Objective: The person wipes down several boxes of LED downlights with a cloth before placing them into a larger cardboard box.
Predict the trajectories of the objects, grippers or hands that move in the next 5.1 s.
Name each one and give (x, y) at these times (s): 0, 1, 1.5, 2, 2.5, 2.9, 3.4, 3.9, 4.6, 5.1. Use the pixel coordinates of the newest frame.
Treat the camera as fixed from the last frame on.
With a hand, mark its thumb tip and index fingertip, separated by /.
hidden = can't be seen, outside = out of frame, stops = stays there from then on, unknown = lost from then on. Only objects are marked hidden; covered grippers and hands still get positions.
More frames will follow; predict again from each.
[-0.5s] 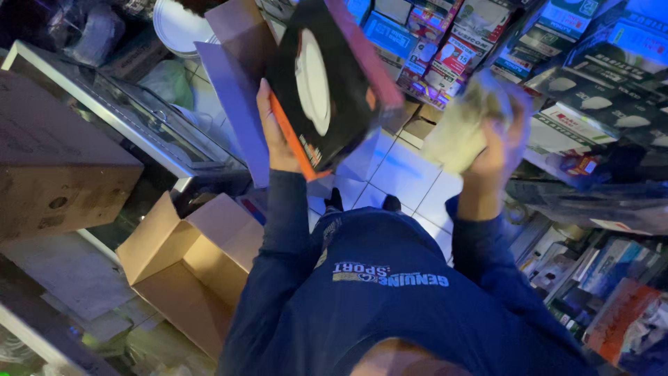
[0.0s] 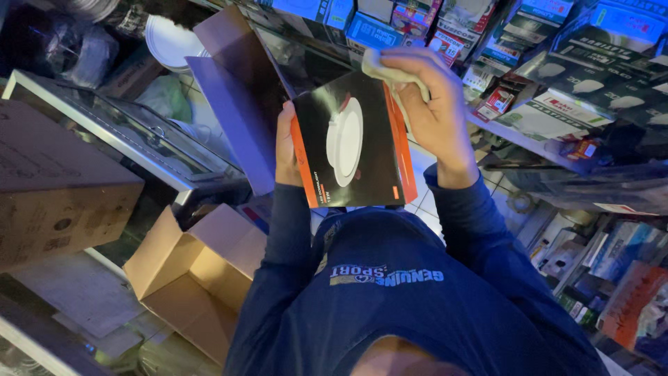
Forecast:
black and orange LED downlight box: (353, 139) (362, 139) (323, 95) (362, 82) (392, 89) (377, 109) (365, 129) (363, 148) (369, 140) (349, 115)
pale yellow cloth: (395, 75) (414, 87) (459, 117) (385, 117) (450, 81) (453, 107) (400, 69) (442, 38) (450, 79) (413, 126)
left hand: (289, 101)/(320, 95) (298, 106)/(323, 102) (252, 108)/(277, 91) (302, 89)/(297, 79) (307, 90)/(308, 73) (326, 102)/(353, 97) (318, 112)/(321, 103) (320, 116)/(327, 109) (325, 112)/(332, 103) (301, 111)/(314, 104)
right hand: (404, 80)/(390, 59) (420, 75)/(412, 56) (466, 100)/(453, 76) (390, 148)/(386, 109) (436, 132)/(461, 82) (463, 124)/(477, 98) (402, 101)/(408, 60) (439, 56)/(456, 36) (446, 74)/(453, 46) (414, 143)/(412, 116)

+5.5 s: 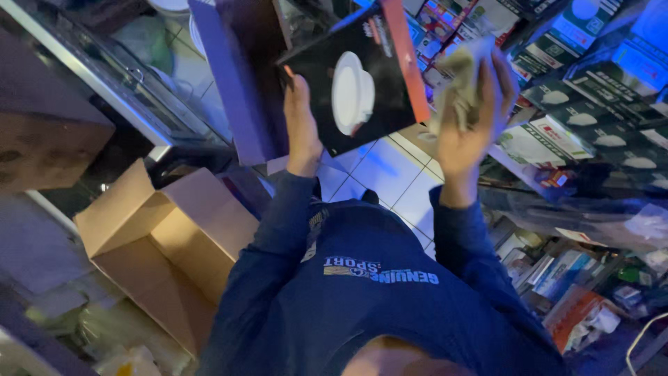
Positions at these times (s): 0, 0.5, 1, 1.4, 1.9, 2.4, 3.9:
black and orange LED downlight box: (357, 81) (385, 87) (390, 98) (387, 104) (395, 111) (354, 83) (377, 90)
pale yellow cloth: (462, 78) (353, 96) (357, 141) (397, 80) (355, 147) (409, 159) (446, 74)
left hand: (298, 81)/(306, 67) (325, 102)/(331, 81) (339, 104)/(344, 98) (351, 108)/(359, 93) (340, 108)/(350, 105) (284, 81)/(312, 65) (367, 146)/(346, 104)
right hand: (449, 94)/(480, 65) (363, 123)/(351, 97) (360, 150)/(351, 142) (393, 101)/(389, 75) (359, 154)/(349, 150) (402, 167)/(398, 160) (463, 88)/(469, 54)

